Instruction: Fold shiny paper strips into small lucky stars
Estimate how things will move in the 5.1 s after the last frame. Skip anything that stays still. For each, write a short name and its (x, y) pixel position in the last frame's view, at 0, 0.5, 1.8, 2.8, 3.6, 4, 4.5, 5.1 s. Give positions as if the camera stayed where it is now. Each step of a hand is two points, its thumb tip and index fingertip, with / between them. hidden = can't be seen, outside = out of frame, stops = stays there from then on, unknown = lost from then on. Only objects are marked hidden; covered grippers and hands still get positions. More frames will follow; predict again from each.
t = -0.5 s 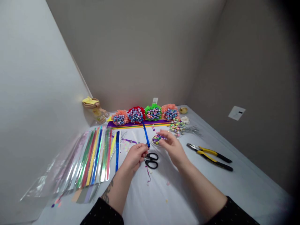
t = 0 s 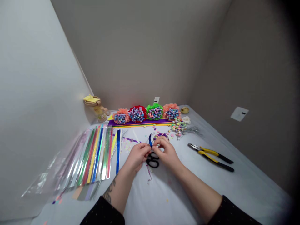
shiny blue paper strip: (150, 141) (152, 144) (158, 141) (158, 141) (156, 149) (162, 143) stops

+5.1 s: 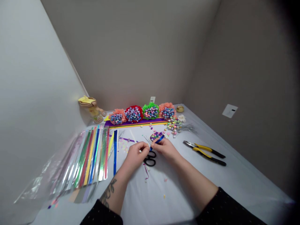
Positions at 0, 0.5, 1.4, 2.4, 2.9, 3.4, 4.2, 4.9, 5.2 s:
shiny blue paper strip: (158, 141) (151, 140) (149, 142) (151, 141) (151, 142) (151, 141) (148, 143) (150, 145) (149, 145)
left hand: (149, 148)/(150, 152) (146, 145)/(147, 149) (147, 147)/(148, 150) (146, 144)/(146, 149) (149, 147)/(150, 150) (148, 146)/(149, 151) (147, 147)/(149, 149) (147, 146)/(149, 145) (147, 146)/(149, 148)

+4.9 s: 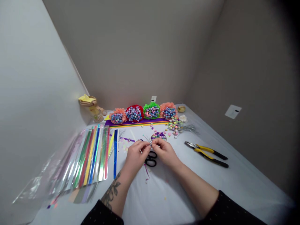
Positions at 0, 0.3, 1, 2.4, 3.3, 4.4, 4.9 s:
shiny blue paper strip: (151, 145) (151, 146) (151, 146) (154, 158) (165, 148) (150, 140) (151, 144)

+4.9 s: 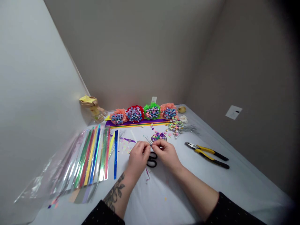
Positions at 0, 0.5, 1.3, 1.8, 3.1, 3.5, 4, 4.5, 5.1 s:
shiny blue paper strip: (151, 145) (151, 146) (150, 146) (151, 146) (158, 160) (151, 148) (151, 148) (151, 148) (151, 145)

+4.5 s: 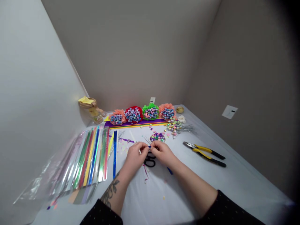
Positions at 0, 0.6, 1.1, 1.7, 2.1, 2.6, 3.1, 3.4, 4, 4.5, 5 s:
shiny blue paper strip: (150, 148) (149, 145) (150, 146) (148, 146) (148, 147) (149, 147) (148, 147) (147, 149) (155, 156) (150, 147) (150, 146)
right hand: (151, 149)/(153, 151) (153, 146)/(153, 147) (153, 147)/(153, 148) (151, 149)/(148, 146) (151, 149)/(148, 148) (152, 147)/(153, 150) stops

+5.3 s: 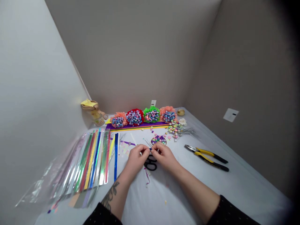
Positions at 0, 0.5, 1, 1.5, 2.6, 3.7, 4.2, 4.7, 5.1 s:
shiny blue paper strip: (150, 149) (152, 148) (151, 151) (150, 150) (155, 162) (151, 148) stops
left hand: (149, 150)/(150, 154) (150, 149)/(151, 153) (149, 149)/(146, 154) (149, 148)/(147, 153) (149, 152)/(151, 156) (149, 150)/(153, 148) (148, 151)/(153, 148) (149, 150)/(150, 153) (150, 149)/(150, 151)

